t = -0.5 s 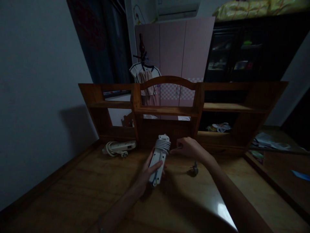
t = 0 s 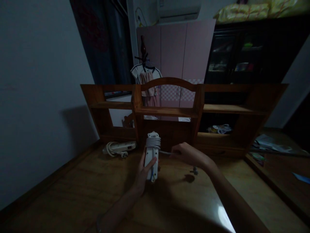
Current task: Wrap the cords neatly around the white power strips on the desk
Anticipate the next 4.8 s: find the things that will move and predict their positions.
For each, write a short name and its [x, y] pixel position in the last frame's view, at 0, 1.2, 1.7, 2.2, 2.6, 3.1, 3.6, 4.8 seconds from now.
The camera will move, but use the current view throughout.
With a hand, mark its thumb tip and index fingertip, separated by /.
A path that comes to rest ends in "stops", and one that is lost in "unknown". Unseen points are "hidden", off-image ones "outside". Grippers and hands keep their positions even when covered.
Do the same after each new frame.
white power strip with grey cord: [152, 157] [176, 192] [174, 186] [160, 162] [161, 162] [157, 160] [158, 162] [177, 168]
left hand: [156, 158]/[148, 149] [172, 212]/[180, 180] [172, 204]/[176, 183] [163, 164]/[162, 160] [164, 166]/[162, 163] [163, 162]/[159, 158] [163, 163]/[161, 162] unknown
right hand: [172, 155]/[175, 157] [181, 184]/[179, 175] [172, 172]/[174, 168] [170, 161]/[170, 163] [173, 166]/[171, 164] [172, 166]/[165, 154] [167, 157]/[163, 154] [186, 165]/[181, 159]

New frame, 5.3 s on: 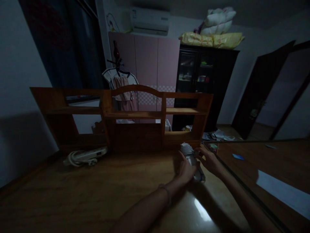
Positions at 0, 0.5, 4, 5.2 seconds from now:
white power strip with grey cord: [192, 161] [194, 158] [183, 159] [183, 159]
white power strip with cream cord: [88, 156] [88, 156] [136, 175] [135, 178]
left hand: [198, 163]/[180, 152] [202, 159]/[187, 150] [126, 170]/[134, 163] [123, 165]/[127, 158]
right hand: [198, 156]/[194, 151] [202, 153]/[199, 148] [137, 172]/[133, 171] [133, 178]/[133, 174]

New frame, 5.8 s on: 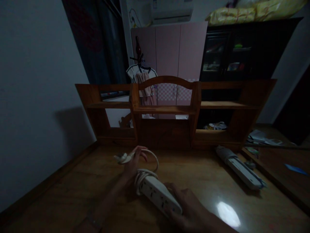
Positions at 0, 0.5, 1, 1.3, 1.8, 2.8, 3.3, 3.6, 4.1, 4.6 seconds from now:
white power strip with cream cord: [158, 194] [150, 195] [182, 159] [182, 159] [175, 168] [171, 169] [170, 173] [165, 182] [172, 167] [178, 162]
left hand: [140, 149]/[147, 150] [138, 148]/[139, 144] [147, 158]/[147, 167] [146, 164]/[149, 162] [142, 155]/[148, 145] [146, 157]/[153, 163] unknown
right hand: [170, 212]/[164, 190] [169, 222]/[163, 195] [186, 174]/[190, 161] [187, 169]/[188, 160] [180, 176]/[181, 168] [179, 186]/[178, 170] [178, 186]/[176, 172] [177, 200]/[173, 179] [181, 186]/[181, 169] [184, 171]/[184, 163]

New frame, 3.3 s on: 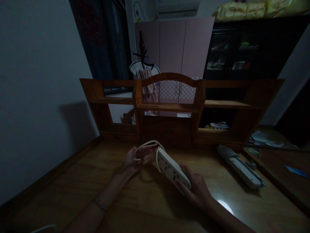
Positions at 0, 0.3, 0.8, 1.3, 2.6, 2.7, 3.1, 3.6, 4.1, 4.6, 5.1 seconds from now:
white power strip with cream cord: [172, 169] [167, 177] [175, 163] [181, 159] outside outside [279, 156] [204, 164] [156, 173] [152, 176] outside
right hand: [180, 182]/[178, 168] [179, 194]/[175, 174] [184, 182]/[184, 165] [187, 168]/[187, 160] unknown

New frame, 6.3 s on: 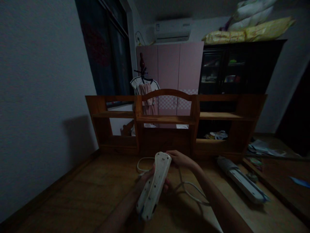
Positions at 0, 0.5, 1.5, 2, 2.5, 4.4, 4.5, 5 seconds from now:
white power strip with cream cord: [155, 185] [150, 176] [156, 174] [170, 184] [157, 180] [148, 170] [151, 175] [155, 183]
left hand: [155, 166]/[166, 178] [153, 160]/[158, 164] [162, 173]/[161, 165] [168, 191]/[170, 174] [156, 168]/[153, 161] [147, 160]/[141, 156] [151, 161]/[149, 159] [157, 165]/[162, 169]
right hand: [165, 154]/[165, 161] [167, 162]/[166, 164] [165, 166]/[164, 168] [171, 163]/[168, 162] [163, 153]/[162, 159] [183, 147]/[178, 145] [179, 150]/[176, 147] [176, 147]/[175, 144]

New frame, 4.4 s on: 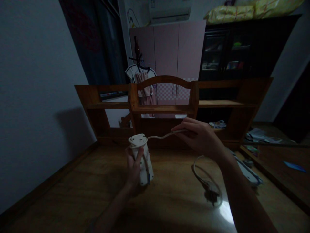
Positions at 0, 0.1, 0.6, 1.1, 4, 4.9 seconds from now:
white power strip with cream cord: [142, 159] [146, 164] [151, 171] [154, 171] [153, 179] [157, 171]
left hand: [143, 150]/[137, 146] [147, 150]/[146, 149] [154, 154]/[159, 158] [158, 161]/[152, 152] [150, 154]/[167, 170] [166, 171]/[154, 146]
right hand: [179, 134]/[174, 133] [175, 138]/[172, 135] [173, 135]/[172, 133] [153, 154]/[153, 144] [155, 164]/[154, 148] [156, 158]/[157, 144]

